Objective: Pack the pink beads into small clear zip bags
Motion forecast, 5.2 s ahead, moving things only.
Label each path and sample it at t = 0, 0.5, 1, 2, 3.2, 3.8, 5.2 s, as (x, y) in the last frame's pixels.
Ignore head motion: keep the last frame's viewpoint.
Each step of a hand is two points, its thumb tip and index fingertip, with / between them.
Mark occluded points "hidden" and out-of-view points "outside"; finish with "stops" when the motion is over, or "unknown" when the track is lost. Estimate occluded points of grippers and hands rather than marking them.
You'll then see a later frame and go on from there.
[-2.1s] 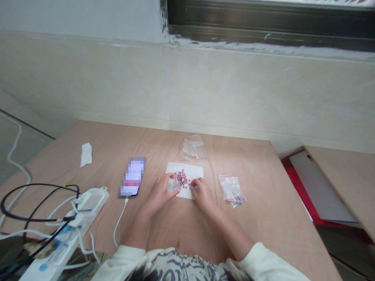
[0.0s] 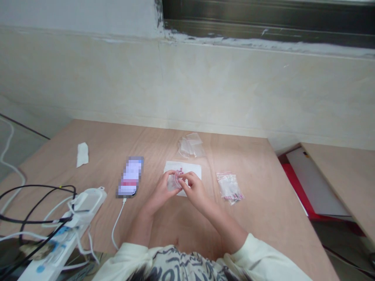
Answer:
small clear zip bag: (174, 182) (172, 182) (172, 182) (171, 181) (170, 181) (173, 181) (181, 188)
left hand: (180, 188)/(177, 174) (178, 188)/(175, 174) (177, 188)/(174, 174) (177, 188)/(174, 174) (177, 187)/(173, 173) (180, 184)/(174, 171) (182, 184)/(182, 186)
right hand: (183, 180)/(180, 178) (186, 183)/(184, 183) (185, 181)/(183, 179) (187, 180)/(184, 180) (184, 184)/(180, 184) (176, 182)/(174, 178) (185, 184)/(186, 186)

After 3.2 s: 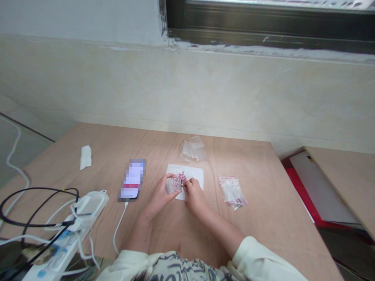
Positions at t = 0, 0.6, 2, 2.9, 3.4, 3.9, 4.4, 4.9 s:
small clear zip bag: (173, 185) (176, 185) (184, 193) (188, 191) (231, 190) stops
small clear zip bag: hidden hidden hidden hidden hidden (195, 153) (198, 176) (190, 188)
left hand: (179, 191)/(175, 177) (182, 188)/(176, 175) (184, 188)/(184, 190) (181, 186)/(182, 187) (172, 181)/(173, 177) (172, 181)/(173, 180) (179, 182)/(182, 177) (184, 191)/(182, 195)
right hand: (186, 188)/(182, 187) (178, 186)/(176, 182) (188, 188)/(188, 190) (192, 189)/(192, 189) (234, 190)/(239, 192) (202, 160)/(200, 155) (211, 175)/(207, 174) (203, 184)/(207, 181)

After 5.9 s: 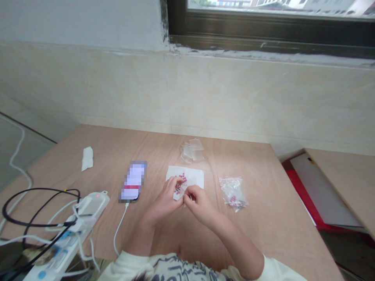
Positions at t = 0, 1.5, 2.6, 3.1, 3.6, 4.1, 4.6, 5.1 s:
small clear zip bag: (181, 191) (176, 188) (171, 188) (171, 188) (172, 188) (173, 189) (172, 188) (178, 184)
left hand: (179, 194)/(183, 183) (179, 196)/(176, 182) (177, 195)/(173, 182) (177, 195)/(174, 182) (178, 195)/(175, 183) (179, 196)/(176, 183) (178, 195)/(175, 182) (182, 190)/(180, 178)
right hand: (188, 197)/(189, 202) (185, 185)/(184, 184) (184, 238)/(182, 234) (180, 259)/(176, 257) (182, 261)/(177, 262) (182, 266)/(173, 261) (182, 239)/(180, 242) (186, 179)/(184, 179)

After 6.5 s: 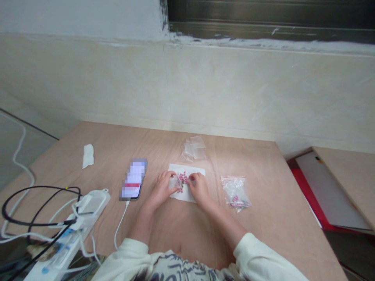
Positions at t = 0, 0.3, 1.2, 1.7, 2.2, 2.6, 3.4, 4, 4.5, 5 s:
small clear zip bag: (175, 183) (175, 183) (176, 183) (175, 184) (175, 184) (175, 184) (172, 183) (174, 184) (177, 183) (183, 189)
left hand: (179, 188)/(176, 176) (179, 188)/(177, 177) (179, 188)/(178, 177) (179, 189)/(176, 177) (179, 188)/(177, 177) (179, 189)/(177, 176) (175, 187)/(173, 177) (177, 187)/(175, 177) (181, 185)/(178, 176) (180, 180)/(180, 183)
right hand: (189, 180)/(188, 179) (190, 180)/(187, 181) (184, 180)/(183, 181) (187, 181)/(186, 182) (184, 181)/(183, 181) (189, 178)/(185, 177) (185, 181)/(183, 181) (186, 179)/(184, 179) (187, 182)/(185, 182) (193, 180)/(195, 183)

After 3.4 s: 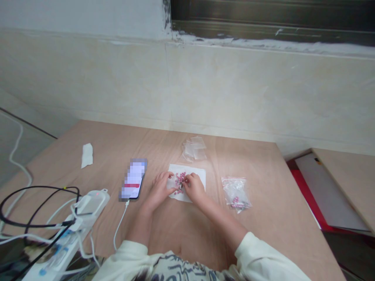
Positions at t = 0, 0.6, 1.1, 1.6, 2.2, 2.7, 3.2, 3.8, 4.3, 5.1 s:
small clear zip bag: (173, 183) (174, 184) (178, 183) (184, 190) (186, 183) (186, 184) (185, 187) (189, 190) (231, 193) (239, 192)
left hand: (176, 188)/(174, 177) (177, 188)/(176, 177) (181, 186)/(179, 177) (182, 181)/(181, 184) (180, 177)/(181, 179) (181, 178)/(178, 181) (187, 183)/(185, 187) (185, 185)/(184, 191) (180, 179)/(183, 186) (174, 178)/(176, 183)
right hand: (185, 182)/(183, 181) (187, 180)/(185, 180) (188, 183)/(186, 183) (194, 181)/(196, 184) (195, 175)/(196, 179) (194, 176)/(194, 181) (189, 182)/(190, 184) (193, 182)/(196, 186) (231, 186)/(231, 190) (205, 157)/(200, 157)

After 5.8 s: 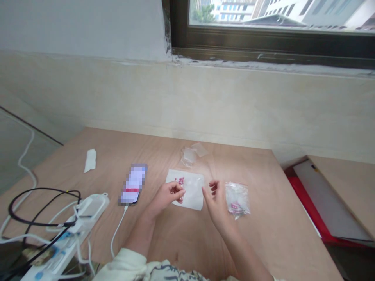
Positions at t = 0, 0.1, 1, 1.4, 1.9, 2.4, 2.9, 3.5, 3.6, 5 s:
small clear zip bag: (192, 190) (189, 191) (182, 193) (177, 190) (171, 187) stops
left hand: (187, 192)/(182, 195) (188, 193)/(183, 197) (179, 194)/(185, 184) (181, 197)/(181, 181) (175, 193)/(173, 180) (175, 191)/(172, 178) stops
right hand: (202, 187)/(206, 186) (194, 190)/(196, 191) (187, 199)/(188, 202) (188, 184)/(187, 188) (183, 183)/(182, 183) (187, 180)/(183, 179) (185, 184)/(183, 182) (184, 180)/(182, 178) (184, 181)/(182, 180) (180, 179)/(179, 179)

